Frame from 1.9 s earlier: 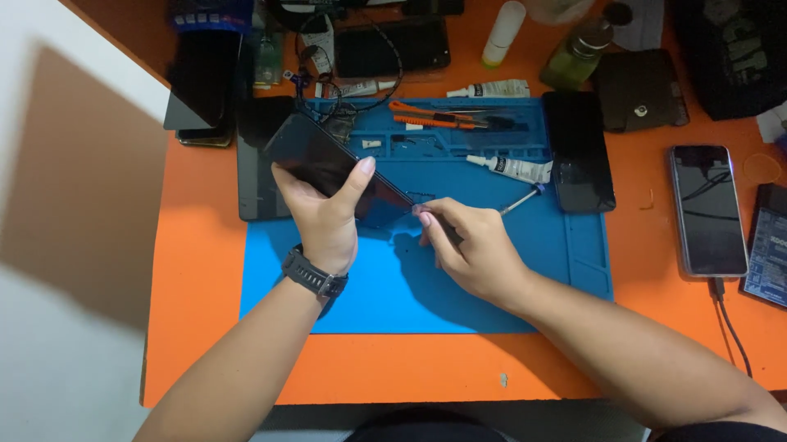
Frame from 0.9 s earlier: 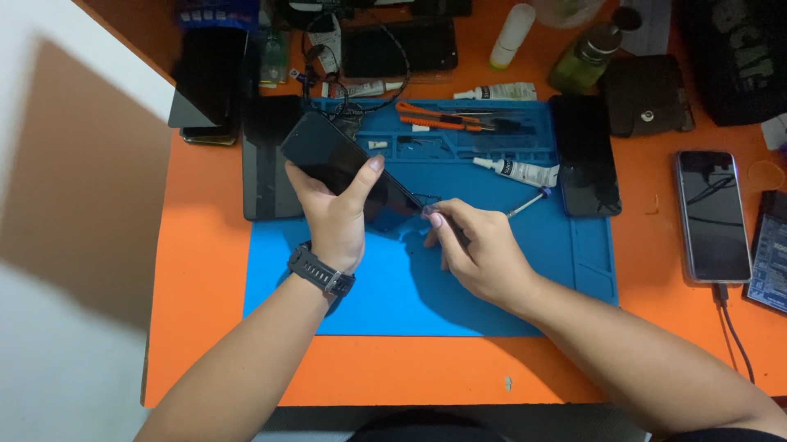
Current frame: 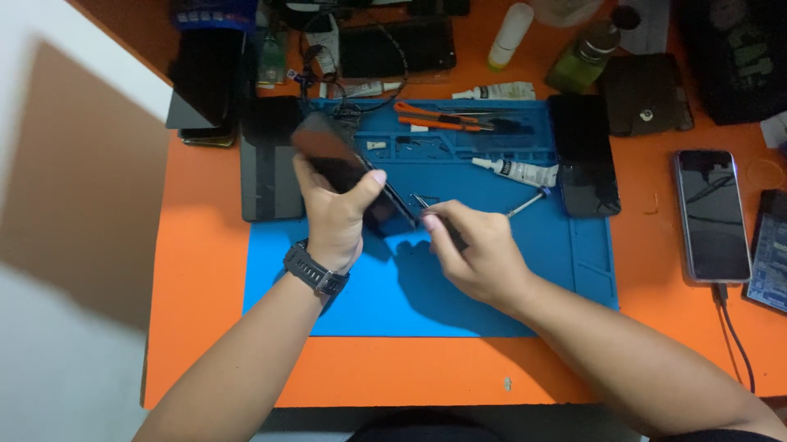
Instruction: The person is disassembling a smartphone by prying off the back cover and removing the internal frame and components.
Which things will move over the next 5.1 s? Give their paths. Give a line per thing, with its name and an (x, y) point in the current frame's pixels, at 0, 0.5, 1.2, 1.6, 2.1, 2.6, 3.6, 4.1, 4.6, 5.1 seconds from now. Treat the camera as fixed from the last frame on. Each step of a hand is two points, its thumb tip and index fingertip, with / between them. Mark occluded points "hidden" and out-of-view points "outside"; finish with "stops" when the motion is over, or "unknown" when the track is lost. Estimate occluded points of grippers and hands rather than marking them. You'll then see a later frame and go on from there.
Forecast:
black smartphone: (354, 176) (404, 208) (405, 208) (405, 208) (401, 207) (403, 215) (402, 224) (402, 220) (377, 193) (376, 193)
black phone back cover with copper patch: hidden hidden hidden hidden hidden hidden hidden hidden (412, 186) (448, 173)
flat metal pry tool: (445, 227) (466, 207) (471, 190) (470, 192) (470, 198) (462, 204) (449, 196) (488, 172) (468, 214) (503, 196)
left hand: (385, 177)/(330, 142) (434, 239)/(389, 154) (420, 239)/(379, 154) (421, 241)/(383, 155) (409, 247)/(388, 160) (373, 242)/(421, 168) (360, 242)/(423, 182) (388, 250)/(410, 176) (383, 198)/(373, 151) (363, 185)/(386, 176)
right hand: (431, 218)/(422, 218) (455, 198)/(440, 210) (466, 186)/(453, 191) (461, 186)/(448, 193) (459, 185)/(447, 187) (448, 192)/(437, 190) (451, 192)/(442, 186) (486, 180)/(475, 191) (427, 241)/(459, 234) (469, 195)/(493, 210)

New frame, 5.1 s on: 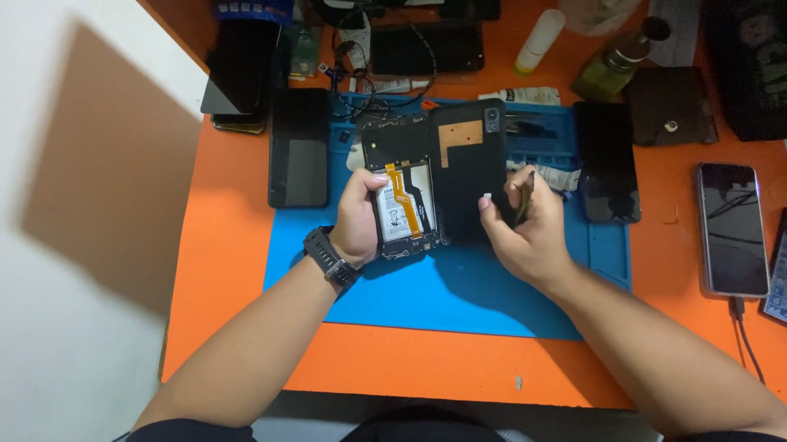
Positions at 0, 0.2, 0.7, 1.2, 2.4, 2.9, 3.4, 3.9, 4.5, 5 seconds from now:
black smartphone: (400, 187) (401, 189) (406, 187) (409, 183) (409, 187) (408, 187) (413, 185) (400, 181) (391, 180) (384, 180)
black phone back cover with copper patch: (471, 172) (475, 170) (476, 166) (465, 169) (479, 164) (463, 171) (514, 128) (483, 152) (478, 146) (471, 160)
flat metal pry tool: (525, 196) (531, 197) (533, 190) (520, 193) (541, 199) (530, 200) (573, 162) (539, 164) (520, 168) (518, 177)
left hand: (387, 178)/(410, 171) (388, 180)/(411, 174) (393, 164)/(397, 139) (420, 177)/(410, 132) (411, 172)/(404, 143) (413, 174)/(405, 142) (410, 170)/(402, 142) (390, 157)/(388, 136) (378, 154)/(363, 133) (363, 145)/(364, 135)
right hand: (490, 194)/(514, 210) (498, 191)/(518, 208) (495, 190)/(516, 199) (489, 193)/(510, 205) (506, 186)/(527, 209) (498, 194)/(516, 212) (555, 144)/(566, 168) (519, 155)/(534, 172) (506, 173)/(521, 173) (498, 179)/(514, 181)

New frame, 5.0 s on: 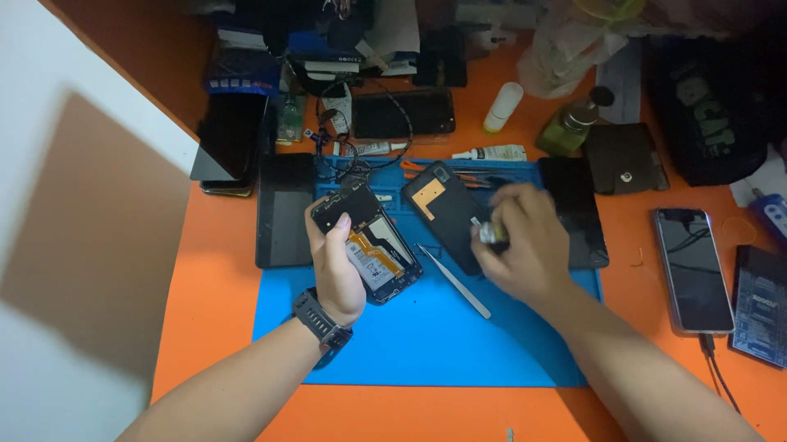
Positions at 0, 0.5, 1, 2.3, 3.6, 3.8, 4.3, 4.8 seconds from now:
black smartphone: (369, 243) (374, 238) (409, 245) (363, 219) (403, 296) (402, 295) (406, 305) (406, 305)
flat metal pry tool: (494, 232) (460, 296) (458, 299) (465, 262) (456, 219) stops
silver tweezers: (456, 284) (456, 284) hidden (446, 236) (438, 237) stops
small screwdriver with blue cap: (538, 251) (538, 251) (538, 251) (538, 251) (511, 273) (476, 254) (489, 269) (493, 265)
left hand: (348, 213)/(348, 202) (321, 216)/(347, 189) (376, 247)/(348, 216) (365, 245)/(352, 192) (412, 331)/(412, 263) (415, 331)/(415, 260) (402, 319)/(399, 280) outside
right hand: (476, 233)/(491, 235) (431, 300)/(440, 252) (428, 299)/(446, 224) (464, 267)/(460, 243) (501, 275)/(491, 266) (473, 257)/(463, 250) (467, 251)/(461, 251) (471, 251)/(467, 253)

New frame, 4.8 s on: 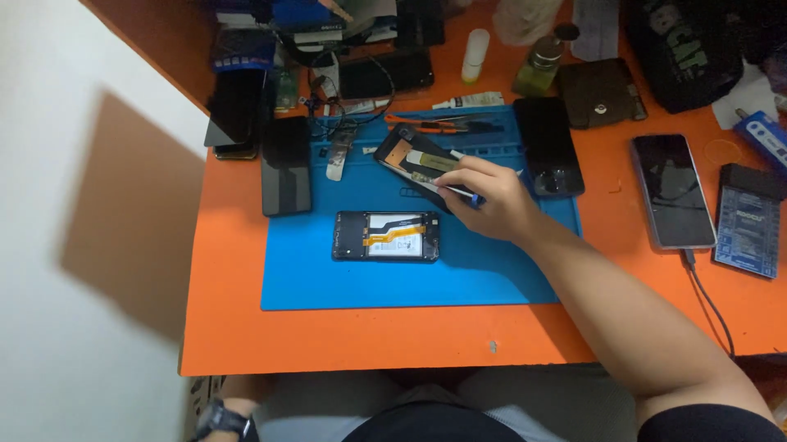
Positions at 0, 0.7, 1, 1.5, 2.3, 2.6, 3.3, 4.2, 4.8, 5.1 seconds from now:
small screwdriver with blue cap: (455, 190) (456, 187) (455, 174) (455, 174) (434, 188) (435, 188) (431, 191) (418, 190) (427, 188) (428, 188)
left hand: (327, 408)/(322, 413) (133, 398)/(118, 425) (271, 311)/(239, 296) (409, 264)/(414, 207) (410, 267)/(417, 210) (411, 267)/(418, 210) (411, 266)/(417, 208) (409, 267)/(414, 208) (421, 234)/(418, 204) (421, 227)/(419, 208)
right hand: (439, 183)/(434, 184) (440, 184)/(436, 184) (442, 179)/(438, 174) (440, 182)/(454, 151) (431, 201)/(429, 170) (430, 202)/(429, 168) (425, 200)/(425, 173) (421, 202)/(410, 175) (429, 194)/(424, 170) (432, 192)/(425, 170)

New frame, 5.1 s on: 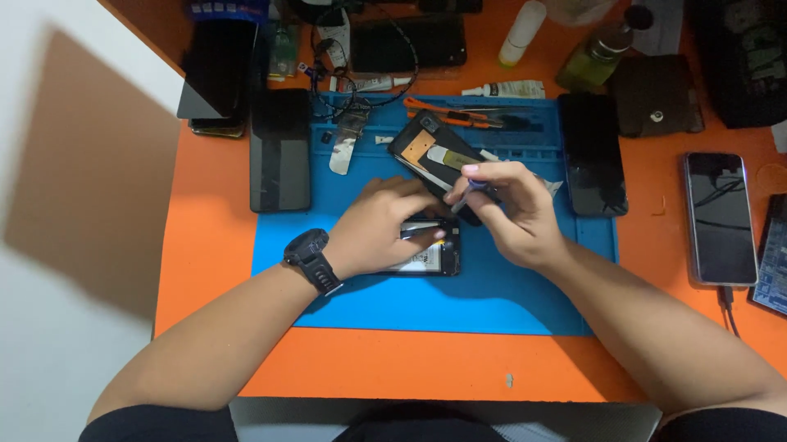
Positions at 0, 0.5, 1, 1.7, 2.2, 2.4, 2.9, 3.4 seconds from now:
small screwdriver with blue cap: (465, 196) (464, 199) (463, 203) (461, 190) (474, 177) (477, 176) (465, 180) (467, 200)
left hand: (444, 236)/(442, 212) (440, 237)/(442, 206) (440, 236)/(442, 207) (441, 237)/(441, 208) (435, 227)/(442, 214) (432, 225)/(439, 218) (435, 217)/(435, 208) (440, 288)/(438, 211)
right hand: (463, 197)/(461, 172) (460, 200)/(463, 174) (453, 209)/(458, 177) (454, 202)/(458, 153) (467, 191)/(490, 133) (469, 188)/(497, 130) (456, 198)/(475, 138) (456, 208)/(469, 155)

